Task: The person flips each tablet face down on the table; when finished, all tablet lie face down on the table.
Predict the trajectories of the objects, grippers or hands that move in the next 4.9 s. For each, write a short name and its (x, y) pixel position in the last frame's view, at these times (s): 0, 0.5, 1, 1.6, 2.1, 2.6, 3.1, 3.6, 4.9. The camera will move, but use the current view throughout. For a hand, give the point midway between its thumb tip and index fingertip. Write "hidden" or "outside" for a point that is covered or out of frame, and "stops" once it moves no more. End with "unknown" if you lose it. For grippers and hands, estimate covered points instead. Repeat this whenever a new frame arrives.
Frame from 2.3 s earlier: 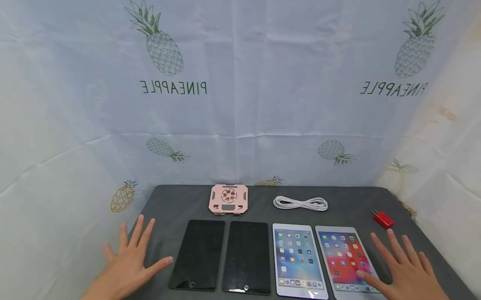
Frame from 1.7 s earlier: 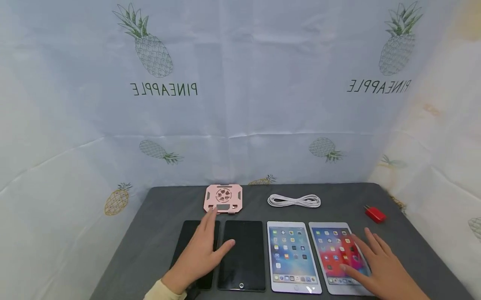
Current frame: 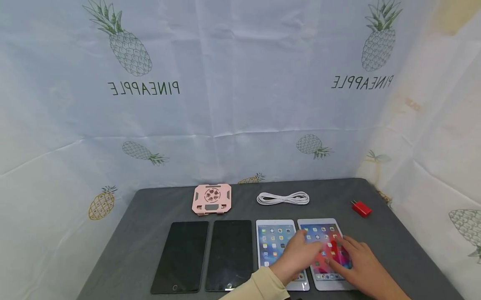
gold tablet with red wallpaper: (326, 253) (326, 253) (326, 251) (320, 251) (317, 249) (316, 248) (314, 247) (317, 246) (331, 246)
left hand: (317, 242) (310, 242) (308, 239) (300, 233) (300, 230) (310, 233) (311, 232) (310, 221) (315, 227)
right hand: (332, 252) (330, 251) (329, 251) (319, 250) (315, 248) (313, 244) (307, 241) (310, 239) (343, 231)

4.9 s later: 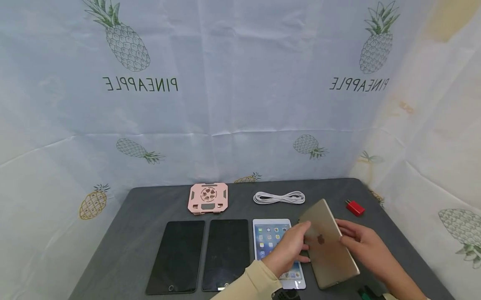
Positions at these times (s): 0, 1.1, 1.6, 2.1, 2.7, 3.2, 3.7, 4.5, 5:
left hand: (312, 226) (312, 236) (322, 242) (323, 247) (268, 235) (266, 240) (267, 239) (261, 235) (258, 229)
right hand: (338, 230) (344, 245) (344, 252) (342, 252) (292, 237) (280, 240) (278, 239) (274, 239) (273, 238)

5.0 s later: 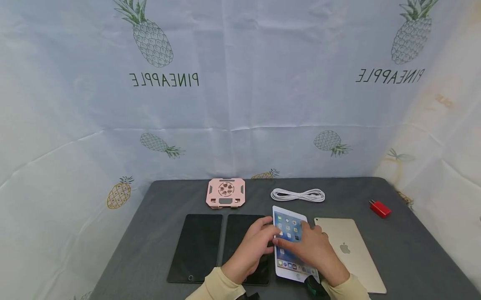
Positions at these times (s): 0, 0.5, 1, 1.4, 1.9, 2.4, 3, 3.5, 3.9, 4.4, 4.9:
left hand: (277, 225) (275, 222) (275, 221) (275, 221) (275, 216) (281, 216) (284, 216) (280, 220) (276, 224) (277, 227) (283, 232)
right hand: (291, 235) (289, 234) (285, 233) (278, 230) (281, 229) (286, 224) (289, 218) (308, 219) (315, 223) (317, 235) (313, 245)

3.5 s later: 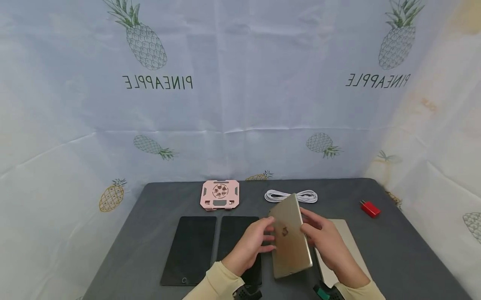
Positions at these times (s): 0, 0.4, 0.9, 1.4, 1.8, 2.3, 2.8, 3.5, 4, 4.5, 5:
gold tablet with blue wallpaper: (289, 238) (292, 239) (293, 246) (291, 250) stops
left hand: (273, 221) (270, 225) (271, 228) (276, 233) (278, 232) (276, 232) (245, 224) (225, 230) (225, 229) (221, 225) (219, 223)
right hand: (300, 219) (307, 223) (309, 235) (305, 246) (299, 245) (298, 244) (284, 235) (245, 239) stops

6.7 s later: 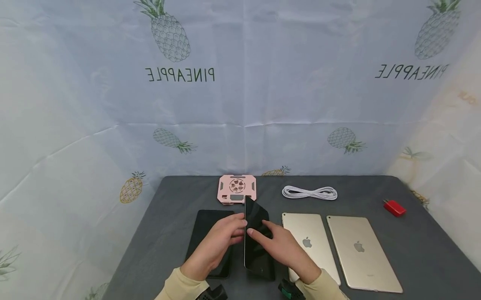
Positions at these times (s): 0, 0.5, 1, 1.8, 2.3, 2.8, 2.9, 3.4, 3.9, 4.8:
black tablet with gray back: (258, 237) (264, 236) (268, 236) (274, 236) (274, 238) (265, 237) (264, 237) (260, 241) stops
left hand: (245, 220) (253, 215) (263, 216) (266, 222) (262, 224) (246, 224) (244, 224) (242, 226) (244, 227) (247, 228)
right hand: (257, 228) (261, 224) (264, 220) (271, 220) (278, 220) (277, 225) (276, 228) (275, 235) (275, 238) (271, 240)

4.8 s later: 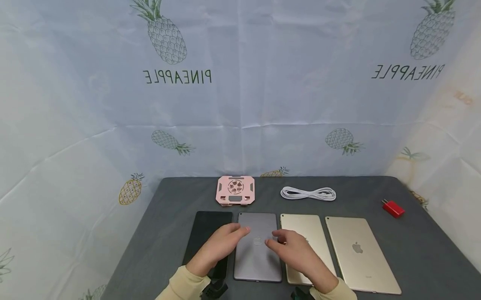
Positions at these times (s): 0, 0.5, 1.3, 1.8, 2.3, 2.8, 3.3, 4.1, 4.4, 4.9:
black tablet: (207, 244) (207, 244) (206, 244) (205, 243) (208, 238) (213, 236) (219, 235) (227, 234) (229, 231) (215, 234)
left hand: (244, 229) (204, 226) (189, 237) (188, 230) (194, 221) (202, 217) (210, 217) (227, 226) (225, 223) (205, 223)
right hand: (269, 241) (241, 229) (218, 230) (218, 231) (218, 227) (220, 223) (221, 218) (225, 216) (226, 216) (222, 221)

